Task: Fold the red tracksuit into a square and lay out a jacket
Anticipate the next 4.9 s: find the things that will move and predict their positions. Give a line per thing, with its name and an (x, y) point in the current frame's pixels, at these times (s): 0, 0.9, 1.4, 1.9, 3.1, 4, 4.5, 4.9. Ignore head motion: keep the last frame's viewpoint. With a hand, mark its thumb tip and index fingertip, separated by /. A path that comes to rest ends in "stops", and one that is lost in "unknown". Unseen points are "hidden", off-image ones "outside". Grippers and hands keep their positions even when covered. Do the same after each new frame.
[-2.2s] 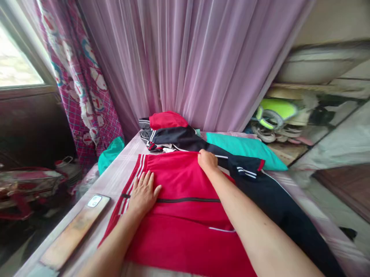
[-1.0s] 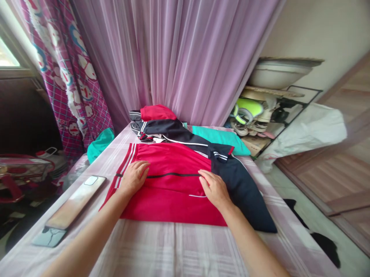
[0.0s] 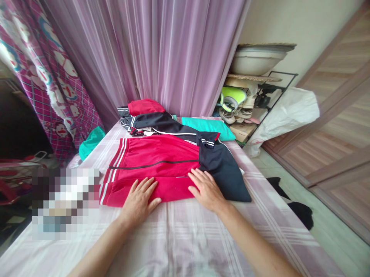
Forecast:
left hand: (159, 198)/(157, 182) (109, 195)/(122, 192) (118, 202)/(126, 195) (124, 189)/(128, 181) (121, 176)/(124, 170) (135, 182)/(136, 174) (111, 181)/(107, 183) (111, 181)/(108, 184)
right hand: (194, 185)/(190, 174) (248, 193)/(231, 184) (227, 195)/(219, 188) (203, 187)/(200, 177) (166, 172)/(168, 160) (172, 176)/(174, 166) stops

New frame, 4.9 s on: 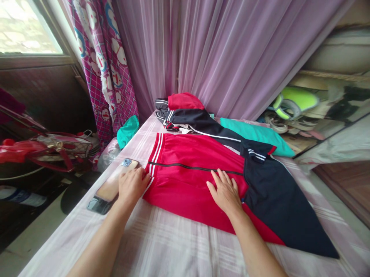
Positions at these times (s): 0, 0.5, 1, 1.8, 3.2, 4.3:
left hand: (149, 173)/(145, 175) (150, 172)/(146, 175) (149, 172)/(149, 172) (150, 183)/(141, 189) (157, 179)/(157, 168) (146, 190)/(140, 188)
right hand: (210, 182)/(212, 172) (205, 176)/(204, 166) (154, 166)/(151, 165) (149, 162)/(150, 160) (204, 192)/(200, 179) (308, 220)/(309, 225)

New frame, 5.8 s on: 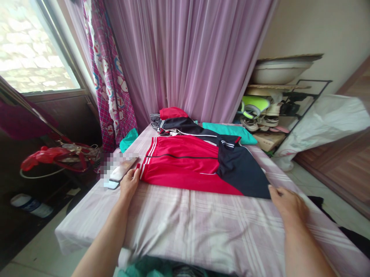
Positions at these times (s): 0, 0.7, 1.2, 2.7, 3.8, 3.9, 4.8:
red and navy track jacket: (201, 163) (200, 163) (200, 163) (193, 161) (188, 157) (188, 158) (196, 161)
left hand: (138, 169)/(140, 172) (140, 171)/(139, 168) (144, 170)/(146, 165) (146, 189)/(151, 182) (149, 188)/(156, 180) (148, 187)/(156, 180) (136, 178)/(135, 179)
right hand: (270, 186)/(272, 193) (261, 180)/(264, 175) (218, 171)/(214, 169) (166, 171)/(165, 176) (163, 168)/(166, 171) (163, 168)/(166, 171) (157, 179)/(158, 170)

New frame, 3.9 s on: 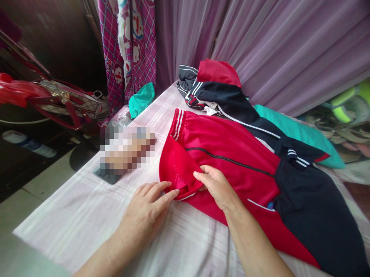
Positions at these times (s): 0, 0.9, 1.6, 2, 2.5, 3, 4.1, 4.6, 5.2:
red and navy track jacket: (249, 175) (258, 184) (253, 179) (246, 177) (245, 175) (245, 173) (251, 178) (251, 178) (263, 183)
left hand: (165, 200)/(179, 191) (147, 181)/(145, 176) (156, 163)/(154, 154) (160, 157)/(154, 148) (184, 172)/(184, 159) (183, 170)/(184, 155) (203, 187)/(200, 171) (208, 180)/(200, 174) (205, 176)/(198, 173)
right hand: (193, 172)/(194, 176) (181, 190)/(182, 171) (178, 160)/(178, 159) (208, 171)/(207, 162) (225, 196)/(225, 177) (306, 223)/(305, 205) (347, 247)/(329, 232) (354, 213)/(343, 202) (325, 154)/(304, 152)

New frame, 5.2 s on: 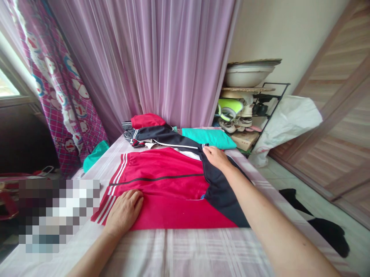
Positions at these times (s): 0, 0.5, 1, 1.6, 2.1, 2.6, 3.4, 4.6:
red and navy track jacket: (181, 182) (176, 187) (181, 185) (180, 185) (179, 185) (180, 186) (178, 185) (177, 184)
left hand: (143, 198)/(143, 198) (132, 193)/(134, 186) unknown
right hand: (203, 148)/(201, 150) (167, 148)/(159, 153) (229, 196)/(226, 189) (164, 198)/(166, 186) (212, 194)/(210, 182) (172, 192)/(171, 182) (208, 188)/(207, 178) (214, 199)/(209, 188)

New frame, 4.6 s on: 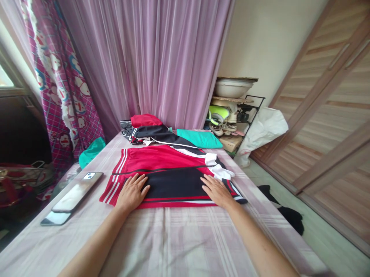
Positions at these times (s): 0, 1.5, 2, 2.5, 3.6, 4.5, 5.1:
left hand: (150, 186)/(149, 177) (150, 192)/(151, 180) (146, 194)/(150, 180) (147, 189)/(149, 181) (149, 185)/(150, 179) stops
right hand: (203, 186)/(199, 179) (215, 182)/(217, 185) (213, 177)/(216, 183) (206, 177)/(205, 174) (212, 191)/(208, 181) (214, 188)/(211, 182) (201, 178)/(200, 172)

